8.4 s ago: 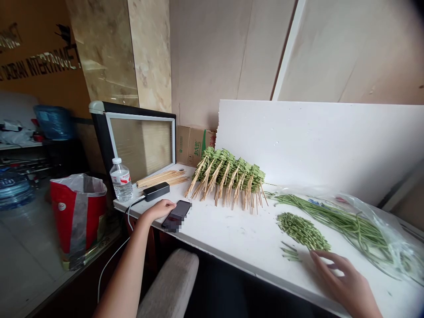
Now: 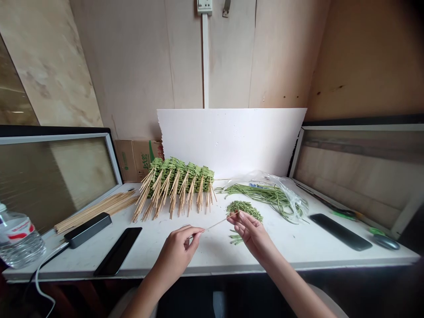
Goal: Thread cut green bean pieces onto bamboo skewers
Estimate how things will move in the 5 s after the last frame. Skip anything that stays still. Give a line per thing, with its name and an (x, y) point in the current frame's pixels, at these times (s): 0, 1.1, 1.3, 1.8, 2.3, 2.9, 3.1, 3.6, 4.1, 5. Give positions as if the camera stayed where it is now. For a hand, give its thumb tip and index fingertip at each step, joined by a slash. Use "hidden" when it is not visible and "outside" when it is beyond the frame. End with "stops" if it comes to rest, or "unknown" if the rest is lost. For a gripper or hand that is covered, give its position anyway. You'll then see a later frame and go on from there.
cut green bean piece: (237, 216) (239, 216) (238, 217) (238, 217) (249, 208) (242, 214) (242, 213) (241, 215) stops
left hand: (200, 234)/(207, 230) (199, 233)/(200, 238) (195, 234)/(200, 239) (193, 229)/(196, 238) (192, 229)/(194, 234) (196, 232)/(199, 237) (196, 233)/(199, 238) stops
right hand: (240, 213)/(234, 214) (243, 214)/(239, 213) (242, 216)/(239, 215) (239, 220)/(236, 215) (250, 211)/(246, 208) (247, 213)/(241, 214) (247, 213)/(239, 214) (245, 214)/(238, 216) (243, 216)/(238, 215) (242, 218)/(238, 218)

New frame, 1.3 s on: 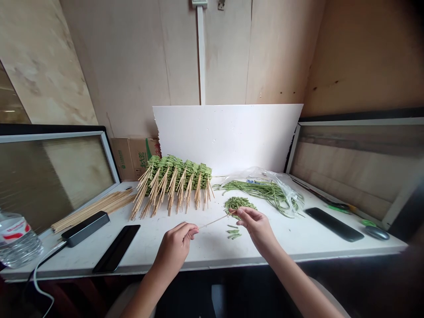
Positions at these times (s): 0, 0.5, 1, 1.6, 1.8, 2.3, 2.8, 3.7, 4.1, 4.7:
cut green bean piece: (235, 212) (235, 212) (246, 203) (239, 209) (239, 208) (238, 210) (237, 211) (237, 213) (239, 212) (235, 214)
right hand: (239, 211)/(236, 210) (236, 214)/(234, 210) (247, 206)/(243, 203) (244, 208)/(238, 209) (243, 207)/(236, 209) (242, 208)/(235, 211) (240, 211)/(235, 210) (239, 212)/(235, 213) (240, 210)/(238, 210) (236, 215)/(234, 215)

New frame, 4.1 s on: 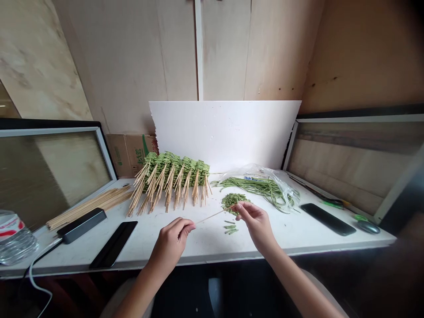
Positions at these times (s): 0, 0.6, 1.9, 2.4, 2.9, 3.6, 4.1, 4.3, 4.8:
cut green bean piece: (235, 208) (231, 210) (224, 215) (218, 216) (212, 215) stops
cut green bean piece: hidden hidden hidden hidden (230, 223) (236, 206) stops
left hand: (191, 225)/(193, 228) (188, 223)/(192, 229) (201, 231)/(202, 234) (198, 229)/(201, 239) (191, 226)/(195, 234) (192, 226)/(196, 234) (195, 228)/(197, 235) (195, 229)/(197, 236) (193, 229)/(194, 238)
right hand: (237, 205)/(234, 206) (233, 210)/(231, 211) (225, 215)/(223, 218) (223, 219)/(219, 221) (232, 220)/(231, 223) (237, 205)/(234, 207) (239, 204)/(235, 203) (239, 204)/(235, 203) (236, 207)/(232, 206)

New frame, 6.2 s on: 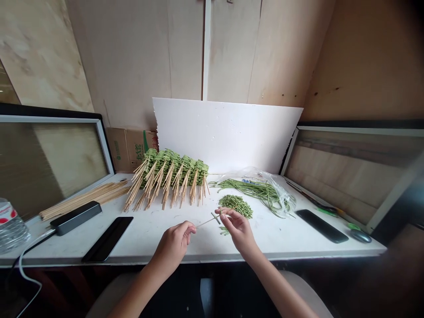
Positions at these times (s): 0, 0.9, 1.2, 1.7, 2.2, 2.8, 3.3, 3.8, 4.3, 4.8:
bamboo skewer: (207, 222) (200, 215) (201, 216) (205, 220) (205, 220) (206, 222) (207, 223) (203, 218) (204, 219) (207, 218)
cut green bean piece: (215, 218) (206, 213) (207, 213) (211, 217) (211, 218) (212, 219) (214, 219) (210, 214) stops
cut green bean piece: (218, 216) (209, 212) (209, 212) (214, 216) (213, 217) (215, 219) (216, 219) (212, 213) stops
cut green bean piece: hidden (227, 227) (228, 219) (233, 207) (232, 209) (231, 210) (219, 217) (213, 211) stops
cut green bean piece: hidden hidden hidden hidden hidden hidden hidden hidden (226, 229) (237, 205)
left hand: (190, 228)/(194, 235) (184, 222)/(187, 229) (185, 222)/(188, 229) (189, 224)/(191, 232) (189, 225)/(191, 232) (190, 228)/(193, 233) (191, 228)/(195, 234) (188, 224)/(191, 230) (188, 225)/(191, 231) (194, 224)/(195, 232)
right hand: (222, 215)/(219, 217) (226, 225)/(226, 227) (227, 218)/(227, 221) (237, 205)/(232, 206) (235, 206)/(231, 206) (232, 208)/(228, 208) (220, 217)/(218, 221) (225, 225)/(223, 223) (227, 226)/(225, 229) (238, 205)/(234, 206)

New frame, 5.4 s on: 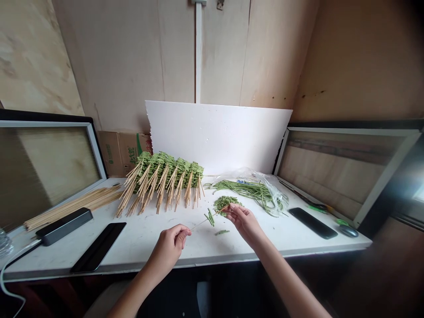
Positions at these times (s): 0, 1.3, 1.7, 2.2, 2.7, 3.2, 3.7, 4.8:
cut green bean piece: (229, 208) (215, 215) (222, 212) (231, 207) (230, 207) (230, 207) (230, 206) (216, 216)
right hand: (232, 204)/(228, 207) (215, 217)/(214, 219) (224, 211)/(220, 212) (233, 205)/(233, 204) (232, 206)/(229, 205) (231, 208)/(231, 205) (230, 207)/(230, 204) (217, 217)/(215, 220)

